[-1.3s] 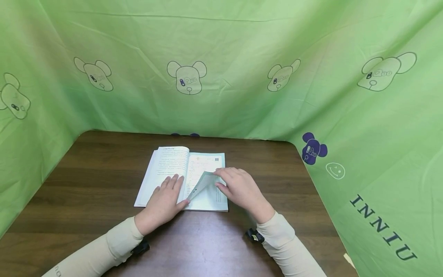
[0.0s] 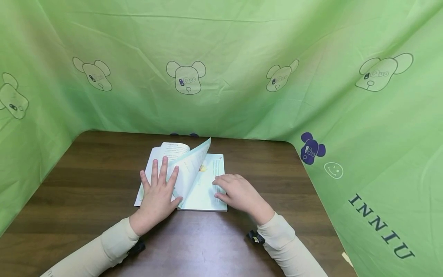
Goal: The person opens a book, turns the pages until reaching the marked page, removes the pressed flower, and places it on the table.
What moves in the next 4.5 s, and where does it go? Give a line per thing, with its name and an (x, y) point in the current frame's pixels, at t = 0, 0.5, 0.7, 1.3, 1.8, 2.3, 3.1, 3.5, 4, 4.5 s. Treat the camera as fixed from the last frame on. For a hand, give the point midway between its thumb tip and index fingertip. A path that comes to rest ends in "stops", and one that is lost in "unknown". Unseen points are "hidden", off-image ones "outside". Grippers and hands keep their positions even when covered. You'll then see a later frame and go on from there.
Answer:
left hand: (191, 184) (190, 187) (191, 188) (188, 193) (190, 192) (197, 196) (192, 184) (189, 182) (192, 192) (197, 195)
right hand: (226, 189) (225, 199) (226, 202) (227, 204) (231, 205) (228, 195) (225, 187) (223, 195) (223, 201) (226, 201)

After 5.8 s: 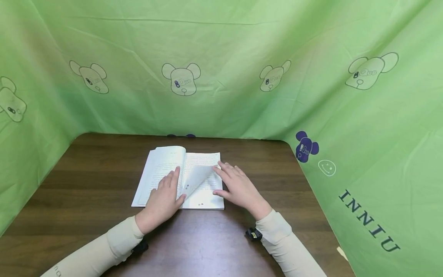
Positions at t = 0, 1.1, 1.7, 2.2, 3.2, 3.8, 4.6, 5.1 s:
left hand: (193, 182) (185, 186) (191, 192) (198, 198) (190, 181) (190, 184) (189, 189) (191, 191)
right hand: (225, 180) (221, 198) (223, 199) (227, 198) (225, 185) (223, 190) (221, 199) (221, 200)

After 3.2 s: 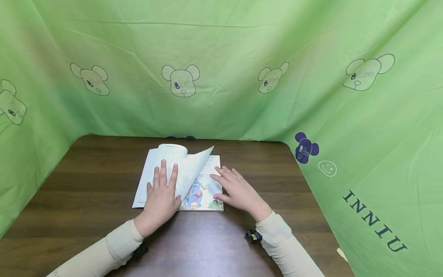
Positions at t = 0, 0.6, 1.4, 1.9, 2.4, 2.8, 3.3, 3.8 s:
left hand: (190, 182) (189, 185) (188, 190) (191, 192) (194, 193) (198, 195) (196, 189) (187, 181)
right hand: (224, 186) (222, 191) (220, 200) (220, 201) (226, 201) (225, 194) (222, 181) (222, 185)

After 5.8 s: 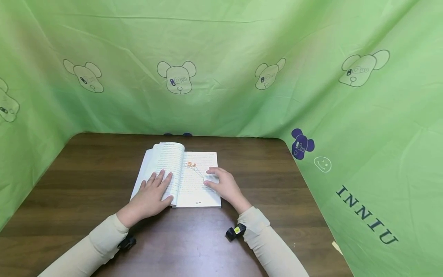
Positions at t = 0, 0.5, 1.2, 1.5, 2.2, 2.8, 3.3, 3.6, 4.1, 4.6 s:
pressed orange flower with stem: (197, 171) (197, 171) (198, 171) (197, 171) (197, 173) (198, 173) (197, 174) (198, 173) (200, 171) (211, 164)
right hand: (217, 177) (216, 181) (218, 179) (218, 179) (220, 179) (221, 180) (221, 179) (223, 177) (226, 175) (237, 170)

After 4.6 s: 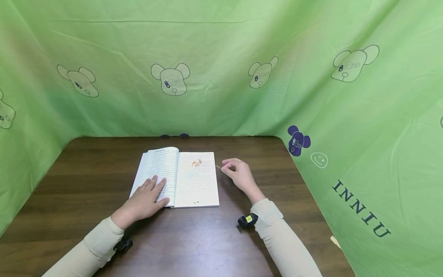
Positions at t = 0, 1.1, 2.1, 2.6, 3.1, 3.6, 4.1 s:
pressed orange flower with stem: (206, 164) (233, 161) (231, 166) stops
right hand: (234, 169) (260, 168) (256, 172) (256, 173) (256, 173) (256, 171) (255, 165)

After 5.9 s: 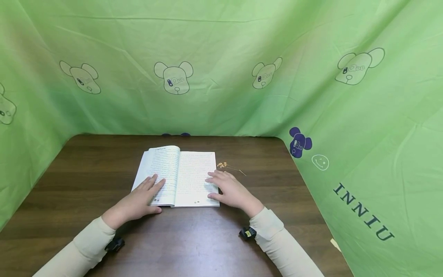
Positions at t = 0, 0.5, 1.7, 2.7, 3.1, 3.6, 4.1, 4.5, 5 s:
open paperback book: (177, 178) (177, 178) (179, 177) (180, 175) (181, 175) (183, 175) (183, 175) (188, 175) (196, 176)
left hand: (175, 194) (170, 193) (177, 189) (175, 177) (173, 174) (167, 170) (168, 165) (178, 166) (194, 171)
right hand: (218, 188) (219, 195) (221, 196) (223, 182) (226, 174) (228, 155) (227, 145) (224, 139) (219, 136)

